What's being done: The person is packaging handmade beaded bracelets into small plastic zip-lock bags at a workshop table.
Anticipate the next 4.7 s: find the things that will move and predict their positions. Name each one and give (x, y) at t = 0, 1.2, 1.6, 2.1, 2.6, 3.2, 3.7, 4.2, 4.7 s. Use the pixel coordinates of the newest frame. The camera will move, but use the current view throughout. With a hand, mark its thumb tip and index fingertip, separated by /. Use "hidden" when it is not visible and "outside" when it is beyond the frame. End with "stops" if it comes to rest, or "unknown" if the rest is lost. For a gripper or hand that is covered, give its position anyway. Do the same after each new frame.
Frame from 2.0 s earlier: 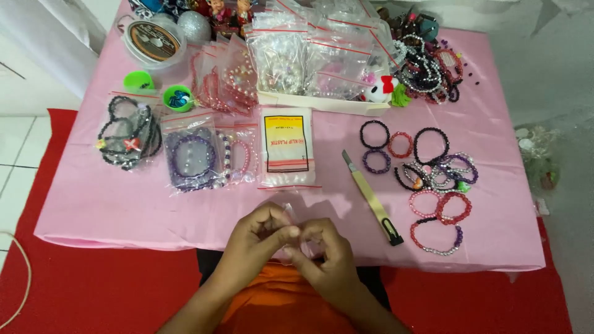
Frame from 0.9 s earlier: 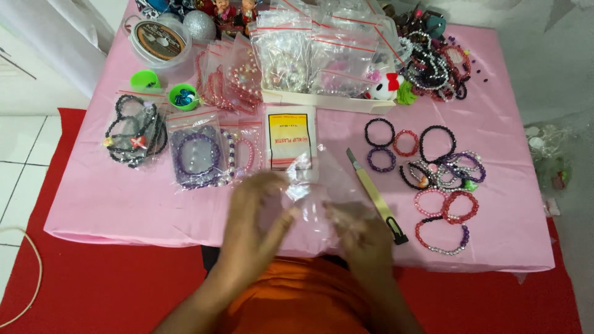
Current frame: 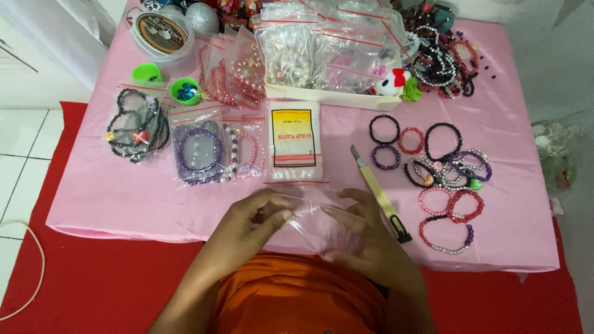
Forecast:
clear zip-lock bag: (316, 221) (289, 167) (297, 152) stops
black beaded bracelet with pale charm: (420, 173) (420, 173) (420, 173) (420, 173) (420, 173) (446, 163) (344, 197) (333, 187) (305, 194)
red, silver, purple and black bracelet: (445, 234) (445, 234) (445, 234) (465, 201) (484, 167) hidden hidden hidden hidden
cream utility knife: (381, 195) (381, 195) (381, 195) (381, 195) (381, 195) (381, 195) (381, 195) (381, 195) (370, 180)
left hand: (290, 214)/(299, 208) (267, 165)/(259, 182) (271, 156)/(247, 130) (280, 161)/(271, 149) (289, 162)/(280, 151) (275, 165)/(272, 158) (338, 206)/(337, 191) (325, 199)/(329, 192) (303, 196)/(306, 190)
right hand: (323, 259)/(322, 209) (353, 215)/(344, 197) (437, 233)/(455, 248) (464, 187)/(462, 182) (464, 160)/(461, 154) (466, 169)/(466, 166) (347, 198)/(346, 186) (335, 198)/(335, 190) (370, 189)/(375, 189)

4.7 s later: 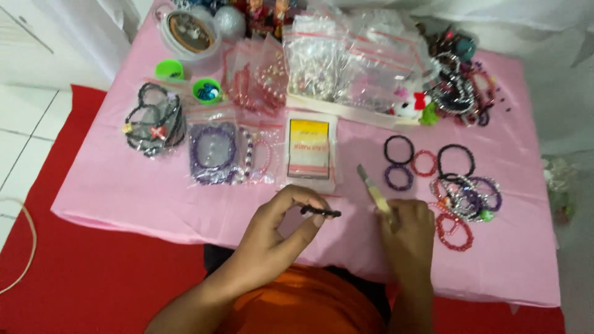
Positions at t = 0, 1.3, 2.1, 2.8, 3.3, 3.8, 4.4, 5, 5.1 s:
black beaded bracelet with pale charm: (320, 212) (344, 219) (345, 223) (332, 221) (346, 214) (345, 204) (339, 207) (340, 221) (339, 222)
cream utility knife: (379, 199) (395, 226) (388, 238) (381, 229) (385, 233) (399, 230) (384, 224) (388, 239) (388, 244)
left hand: (319, 215)/(322, 208) (340, 237)/(339, 227) (342, 234)/(333, 233) (315, 213)/(304, 232) (345, 228)/(345, 216) (343, 216)/(347, 209) (338, 221)/(342, 218) (343, 233)/(343, 227) (343, 239)/(342, 227)
right hand: (378, 210)/(382, 209) (356, 230)/(352, 226) (350, 233)/(344, 241) (347, 225)/(346, 230) (352, 226)/(348, 232) (369, 230)/(364, 218) (348, 221)/(346, 217) (354, 230)/(356, 229) (354, 233)/(356, 232)

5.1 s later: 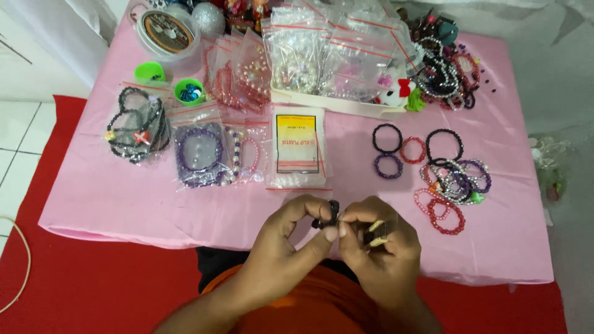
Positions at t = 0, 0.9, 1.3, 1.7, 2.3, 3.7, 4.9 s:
black beaded bracelet with pale charm: (328, 214) (327, 221) (328, 224) (335, 235) (338, 241) (343, 243) (337, 231)
cream utility knife: (378, 233) (381, 253) (398, 246) (365, 278) (361, 276) (370, 278) (389, 211)
left hand: (332, 230)/(331, 219) (332, 232)/(331, 233) (332, 233)/(330, 234) (341, 245)/(337, 248) (344, 253)/(338, 252) (347, 258)/(343, 255) (348, 249)/(344, 238)
right hand: (343, 223)/(344, 223) (342, 235)/(344, 236) (388, 258)/(374, 222) (356, 292)/(372, 257) (352, 292)/(357, 261) (365, 294)/(369, 261) (374, 232)/(369, 209)

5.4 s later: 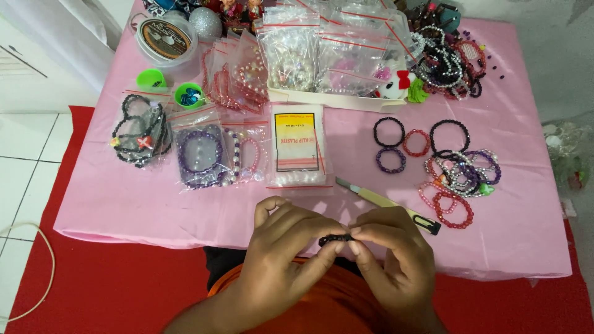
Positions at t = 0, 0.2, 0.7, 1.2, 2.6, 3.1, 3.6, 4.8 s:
clear zip-lock bag: (299, 157) (299, 157) (299, 157) (299, 168) (326, 199) (328, 206) (331, 202) (323, 236)
black beaded bracelet with pale charm: (336, 238) (331, 238) (359, 212) (361, 215) (341, 196) (326, 212) (326, 214) (321, 228)
left hand: (343, 241)/(343, 232) (339, 239)/(337, 229) (281, 201)/(268, 176) (315, 201)/(310, 159) (322, 201)/(336, 192) (313, 191)/(333, 176) (325, 206)/(321, 201) (323, 235)/(318, 237)
right hand: (354, 239)/(353, 232) (352, 240)/(351, 231) (367, 213)/(365, 208) (372, 216)/(369, 210) (357, 195)/(350, 178) (346, 208)/(330, 186) (366, 181)/(361, 175) (332, 238)/(329, 236)

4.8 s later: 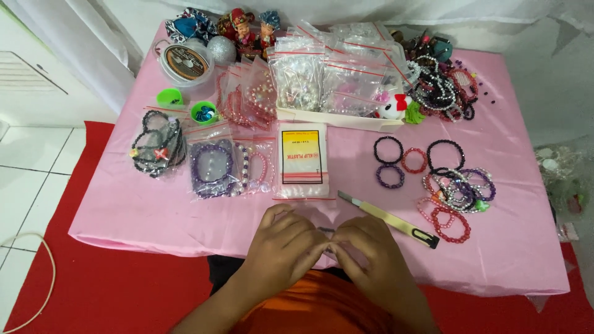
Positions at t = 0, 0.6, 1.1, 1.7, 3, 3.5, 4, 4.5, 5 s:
clear zip-lock bag: (327, 243) (321, 251) (264, 242) (274, 200) (161, 143) (154, 139) stops
black beaded bracelet with pale charm: (326, 233) (293, 244) (265, 254) (273, 212) hidden (144, 145) stops
bunch of colourful beaded bracelets: (458, 195) (458, 195) (458, 195) (458, 195) (458, 195) (458, 195) (458, 192) (489, 175) (435, 175)
left hand: (327, 242)/(322, 244) (305, 238)/(300, 239) (228, 226)/(230, 219) (267, 205)/(268, 200) (150, 129)/(120, 110) (298, 205)/(301, 191) (310, 209)/(317, 204) (311, 208)/(318, 203) (311, 208)/(306, 187)
right hand: (334, 246)/(332, 244) (345, 262)/(344, 260) (325, 255)/(329, 222) (325, 221)/(323, 221) (322, 222)/(318, 228) (335, 214)/(329, 222) (455, 209)/(475, 189) (501, 172)/(504, 162) (382, 214)/(380, 199)

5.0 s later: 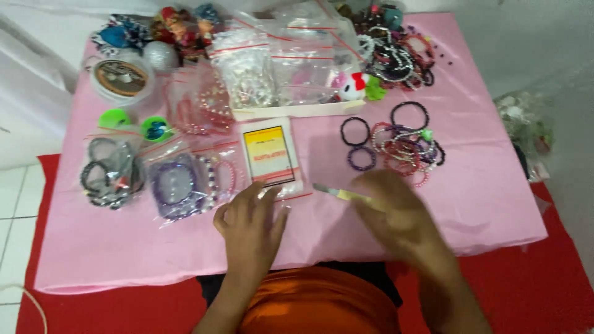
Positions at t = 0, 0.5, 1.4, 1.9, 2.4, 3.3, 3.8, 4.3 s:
clear zip-lock bag: hidden hidden hidden hidden hidden (298, 226) (310, 245) (281, 193)
clear zip-lock bag: hidden hidden hidden hidden hidden (301, 224) (312, 245) (342, 202)
left hand: (286, 208)/(276, 189) (266, 185)/(262, 182) (260, 183)/(259, 182) (256, 178)/(252, 179) (262, 180)/(258, 182) (256, 187)/(252, 181) (300, 251)/(299, 217) (261, 187)/(266, 185)
right hand: (357, 202)/(353, 186) (301, 210)/(286, 197) (280, 196)/(289, 198) (282, 204)/(277, 187) (278, 202)/(278, 187) (334, 216)/(333, 211) (329, 225)/(332, 221) (377, 192)/(381, 197)

